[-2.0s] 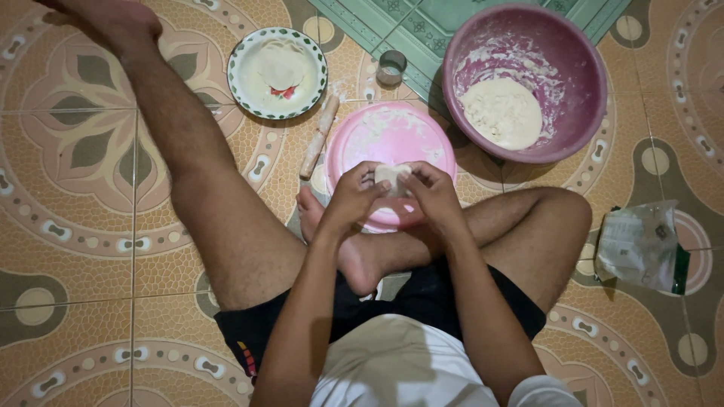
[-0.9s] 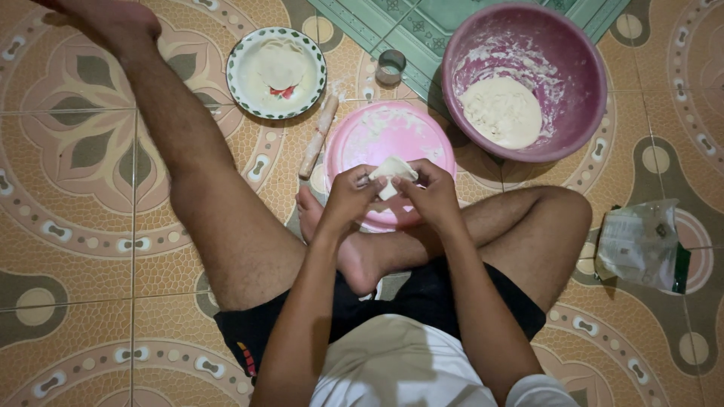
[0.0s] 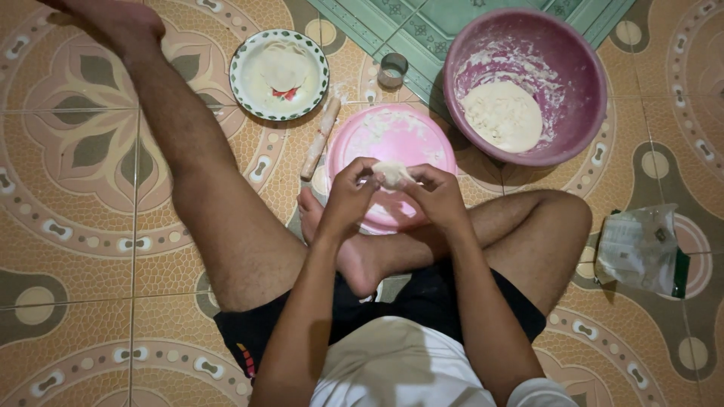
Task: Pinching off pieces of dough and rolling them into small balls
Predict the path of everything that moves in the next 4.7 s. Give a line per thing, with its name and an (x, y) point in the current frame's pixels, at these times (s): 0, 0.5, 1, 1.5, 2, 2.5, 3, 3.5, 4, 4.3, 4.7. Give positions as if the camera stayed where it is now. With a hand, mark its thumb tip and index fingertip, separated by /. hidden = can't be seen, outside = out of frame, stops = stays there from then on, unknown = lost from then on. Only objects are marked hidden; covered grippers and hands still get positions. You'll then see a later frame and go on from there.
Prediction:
left hand: (382, 177)/(384, 166) (392, 186)/(394, 178) (390, 180)/(393, 176) (390, 190)/(389, 174) (371, 174)/(375, 161) (387, 183)/(379, 160) (381, 185)/(381, 170) (388, 184)/(385, 170) (387, 184)/(389, 178) (380, 184)/(386, 178) (377, 175)/(382, 165)
right hand: (400, 183)/(403, 172) (401, 184)/(400, 178) (401, 181)/(401, 176) (402, 178)/(403, 167) (398, 186)/(394, 176) (399, 186)/(397, 166) (391, 192)/(392, 178) (404, 181)/(410, 155) (401, 184)/(398, 171) (397, 181)/(389, 168) (399, 175)/(399, 155)

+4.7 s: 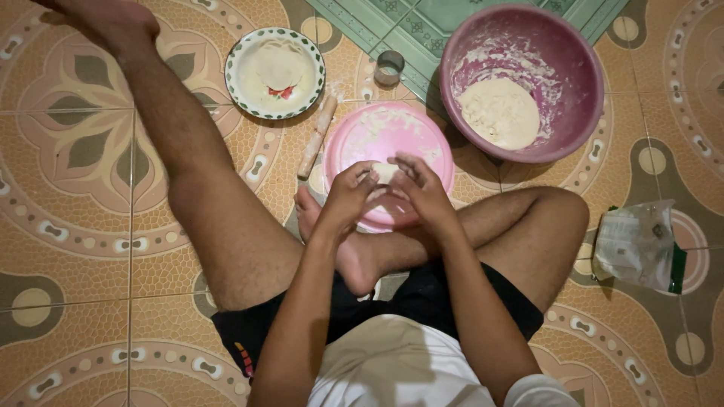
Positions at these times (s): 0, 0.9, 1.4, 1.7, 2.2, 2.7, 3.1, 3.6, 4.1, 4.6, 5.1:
left hand: (374, 174)/(379, 163) (386, 179)/(388, 175) (387, 182)/(385, 169) (384, 193)/(385, 182) (390, 191)/(389, 174) (388, 179)/(387, 172) (388, 178)/(387, 172) (381, 177)/(384, 173) (392, 186)/(386, 177) (392, 191)/(389, 172) (382, 183)/(385, 172)
right hand: (396, 174)/(397, 153) (390, 183)/(392, 174) (396, 172)/(392, 164) (394, 178)/(392, 173) (403, 175)/(400, 171) (396, 178)/(395, 177) (395, 181)/(394, 179) (395, 180)/(393, 176) stops

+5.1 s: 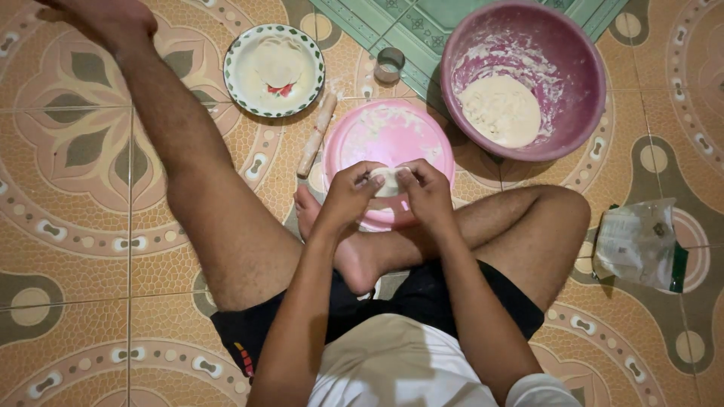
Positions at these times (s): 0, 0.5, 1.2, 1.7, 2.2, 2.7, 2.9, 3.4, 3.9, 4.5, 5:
left hand: (384, 182)/(387, 171) (388, 184)/(382, 164) (390, 189)/(384, 172) (385, 184)/(384, 173) (384, 175)/(384, 164) (384, 178)/(385, 173) (395, 186)/(395, 177) (390, 190)/(389, 177) (375, 183)/(376, 159) (381, 176)/(375, 157) (382, 184)/(382, 171)
right hand: (402, 172)/(398, 172) (395, 183)/(394, 175) (396, 189)/(394, 179) (398, 183)/(398, 180) (397, 180)/(397, 175) (395, 184)/(395, 179) (398, 179)/(400, 176) (404, 177)/(405, 171) (404, 185)/(400, 171) (393, 190)/(391, 176) (393, 188)/(392, 181)

